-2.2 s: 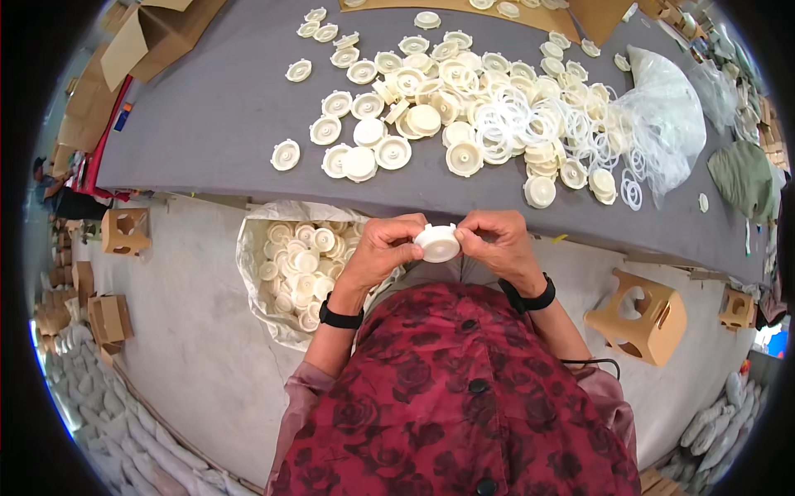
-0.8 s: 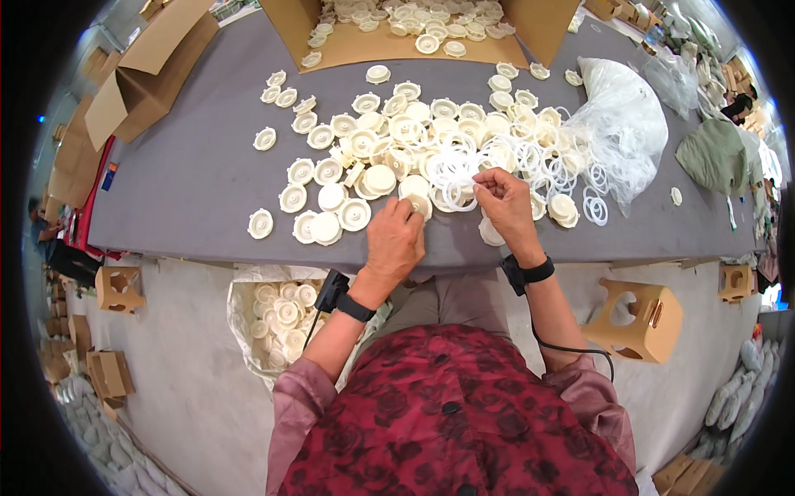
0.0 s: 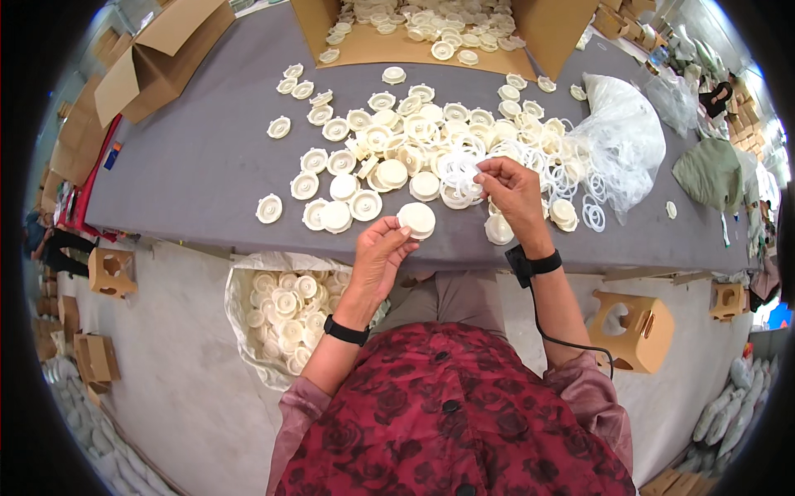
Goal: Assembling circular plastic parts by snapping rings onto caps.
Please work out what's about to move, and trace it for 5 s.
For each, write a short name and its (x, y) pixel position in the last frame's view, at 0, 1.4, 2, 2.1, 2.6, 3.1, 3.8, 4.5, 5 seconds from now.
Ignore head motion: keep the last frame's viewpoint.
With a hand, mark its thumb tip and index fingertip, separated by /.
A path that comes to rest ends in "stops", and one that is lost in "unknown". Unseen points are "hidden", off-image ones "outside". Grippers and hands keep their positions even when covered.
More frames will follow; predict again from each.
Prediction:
cream plastic cap: (416, 221) (429, 226) (427, 236) (428, 241) (433, 270) (431, 250) (420, 270) (422, 268) (431, 256)
translucent white ring: (467, 181) (429, 226) (427, 236) (428, 241) (433, 269) (431, 250) (420, 269) (422, 267) (431, 256)
left hand: (404, 227)/(407, 223) (423, 243)/(424, 234) (421, 249)/(423, 241) (418, 252)/(423, 245) (421, 268)/(425, 271) (413, 253)/(416, 241) (417, 261)/(423, 258) (406, 260)/(414, 253) (420, 256)/(425, 242)
right hand: (480, 177)/(478, 173) (446, 242)/(449, 233) (446, 239)/(447, 227) (449, 239)/(447, 227) (446, 255)/(438, 246) (455, 243)/(448, 238) (439, 263)/(431, 255) (443, 262)/(435, 250) (448, 250)/(439, 241)

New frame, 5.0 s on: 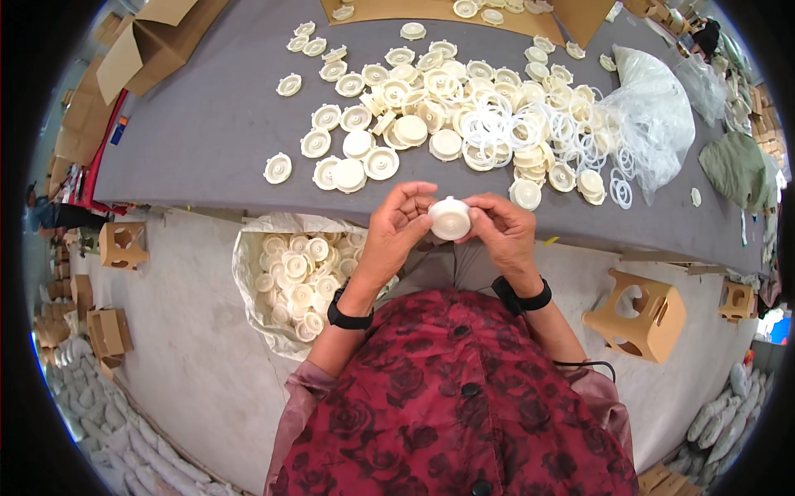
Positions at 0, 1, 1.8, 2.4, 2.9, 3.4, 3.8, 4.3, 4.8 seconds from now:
cream plastic cap: (446, 144) (446, 144) (447, 161) (422, 185) (438, 185) (444, 198) stops
translucent white ring: hidden hidden (490, 174) (466, 184) (438, 184) (448, 192) stops
left hand: (439, 219)/(444, 204) (377, 232)/(377, 214) (443, 178)/(439, 148) (437, 197)/(412, 176) (433, 189)/(437, 185) (430, 193)/(439, 197) (427, 192)/(438, 196) (434, 198)/(442, 193) (431, 202)/(438, 193)
right hand: (468, 215)/(459, 204) (479, 168)/(479, 162) (508, 163)/(502, 172) (480, 184)/(480, 181) (452, 206)/(450, 194) (467, 203)/(467, 191) (459, 226)/(456, 209) (461, 205)/(467, 200) (462, 209)/(463, 203)

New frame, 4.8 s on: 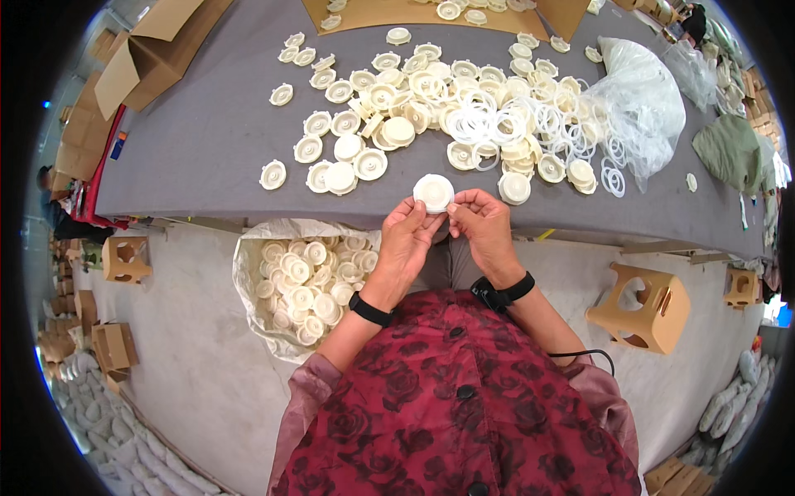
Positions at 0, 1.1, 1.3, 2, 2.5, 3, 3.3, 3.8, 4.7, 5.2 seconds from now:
cream plastic cap: (434, 193) (439, 214) (442, 228) (435, 208) (433, 230) (436, 215) (426, 233) (436, 231) hidden hidden
translucent white ring: (434, 193) (439, 214) (442, 228) (435, 208) (433, 229) (436, 215) (426, 232) (436, 230) hidden hidden
left hand: (421, 201)/(428, 191) (422, 221)/(431, 205) (424, 227)/(435, 215) (425, 219)/(420, 189) (425, 236)/(432, 206) (422, 226)/(425, 207) (405, 232)/(417, 222) (426, 226)/(434, 214) (366, 283)/(360, 278) (448, 194)/(453, 172)
right hand: (452, 206)/(453, 199) (459, 210)/(452, 192) (458, 217)/(447, 205) (458, 211)/(452, 196) (451, 219)/(444, 206) (461, 211)/(453, 197) (453, 232)/(442, 220) (454, 220)/(444, 212) (447, 218)/(453, 205) (484, 175)/(487, 169)

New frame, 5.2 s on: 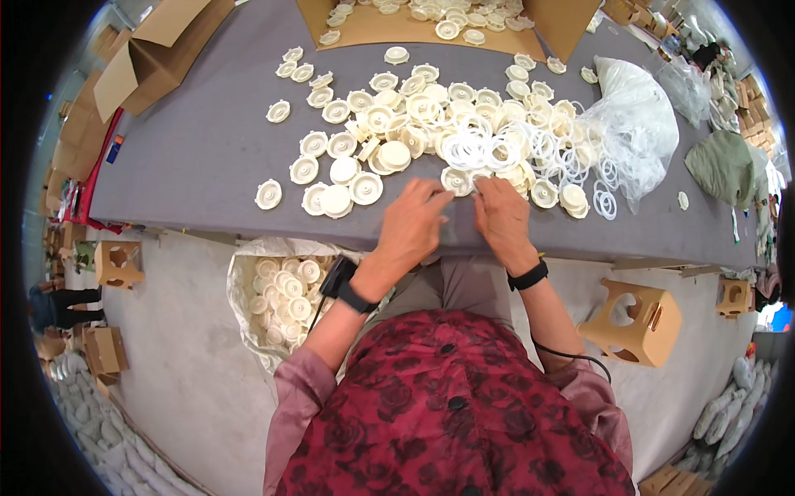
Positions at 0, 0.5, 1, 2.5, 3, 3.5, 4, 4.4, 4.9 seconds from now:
cream plastic cap: (457, 181) (441, 196) (433, 213) (440, 257) (431, 239) (429, 261) (437, 239) (431, 256) (436, 243)
translucent white ring: (479, 182) (477, 198) (436, 213) (440, 257) (431, 239) (429, 259) (437, 239) (431, 254) (436, 242)
left hand: (442, 219)/(448, 198) (435, 205)/(431, 206) (424, 218)/(430, 214) (423, 239)/(428, 254) (413, 240)/(418, 225) (415, 255)/(421, 246) (422, 239)/(422, 221) (414, 249)/(422, 243) (424, 239)/(425, 221)
right hand: (478, 200)/(481, 194) (494, 194)/(489, 191) (449, 232)/(445, 218) (455, 242)/(448, 234) (453, 243)/(446, 234) (449, 253)/(441, 242) (455, 240)/(447, 230) (451, 245)/(443, 233) (455, 237)/(445, 229)

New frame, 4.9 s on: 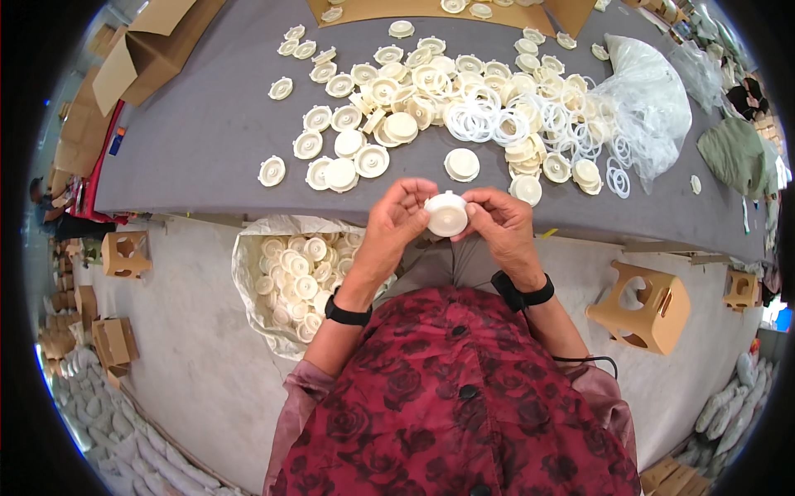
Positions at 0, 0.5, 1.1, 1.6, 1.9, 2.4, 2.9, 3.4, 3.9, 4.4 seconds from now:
cream plastic cap: (446, 215) (440, 232) (439, 225) hidden hidden hidden hidden hidden hidden hidden
cream plastic cap: (462, 165) (462, 165) (462, 165) (462, 165) (452, 170) (433, 208) (428, 208) (430, 196) (429, 191) (433, 200)
translucent white ring: (446, 215) (440, 231) (439, 225) hidden hidden hidden hidden hidden hidden hidden
translucent white ring: hidden hidden hidden hidden hidden hidden hidden (441, 169) (431, 190) (436, 199)
left hand: (433, 212)/(434, 193) (425, 233)/(433, 228) (420, 229)/(424, 211) (375, 276)/(375, 270) (370, 250)/(374, 228) (422, 210)/(425, 209) (416, 208)/(423, 205) (424, 200)/(429, 195) (419, 199)/(425, 194) (422, 206)/(428, 202)
right hand: (466, 210)/(455, 202) (462, 220)/(452, 209) (464, 217)/(455, 204) (446, 219)/(453, 199) (454, 186)/(462, 155) (498, 187)/(504, 163) (489, 137)/(489, 136) (463, 174)/(461, 165) (451, 224)/(438, 206) (460, 206)/(460, 194)

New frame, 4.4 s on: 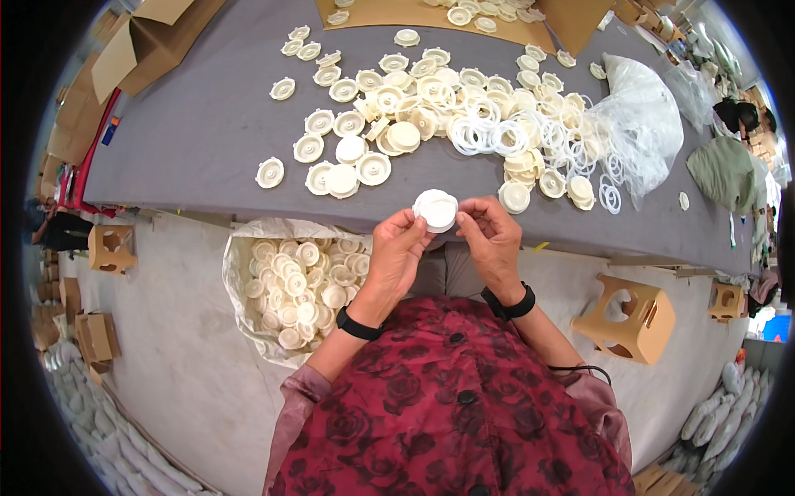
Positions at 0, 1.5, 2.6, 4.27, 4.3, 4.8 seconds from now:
cream plastic cap: (435, 211) (436, 236) (437, 235) (432, 258) (432, 258) (426, 261)
translucent white ring: (436, 210) (435, 236) (437, 235) (432, 258) (432, 259) (426, 262)
left hand: (422, 216)/(428, 212) (412, 233)/(428, 231) (425, 232)/(430, 220) (417, 264)/(428, 255) (418, 264)/(428, 255) (429, 268)/(428, 258)
right hand: (460, 218)/(460, 206) (456, 230)/(450, 222) (457, 226)/(450, 216) (449, 248)/(444, 239) (448, 250)/(443, 241) (441, 257)/(440, 242)

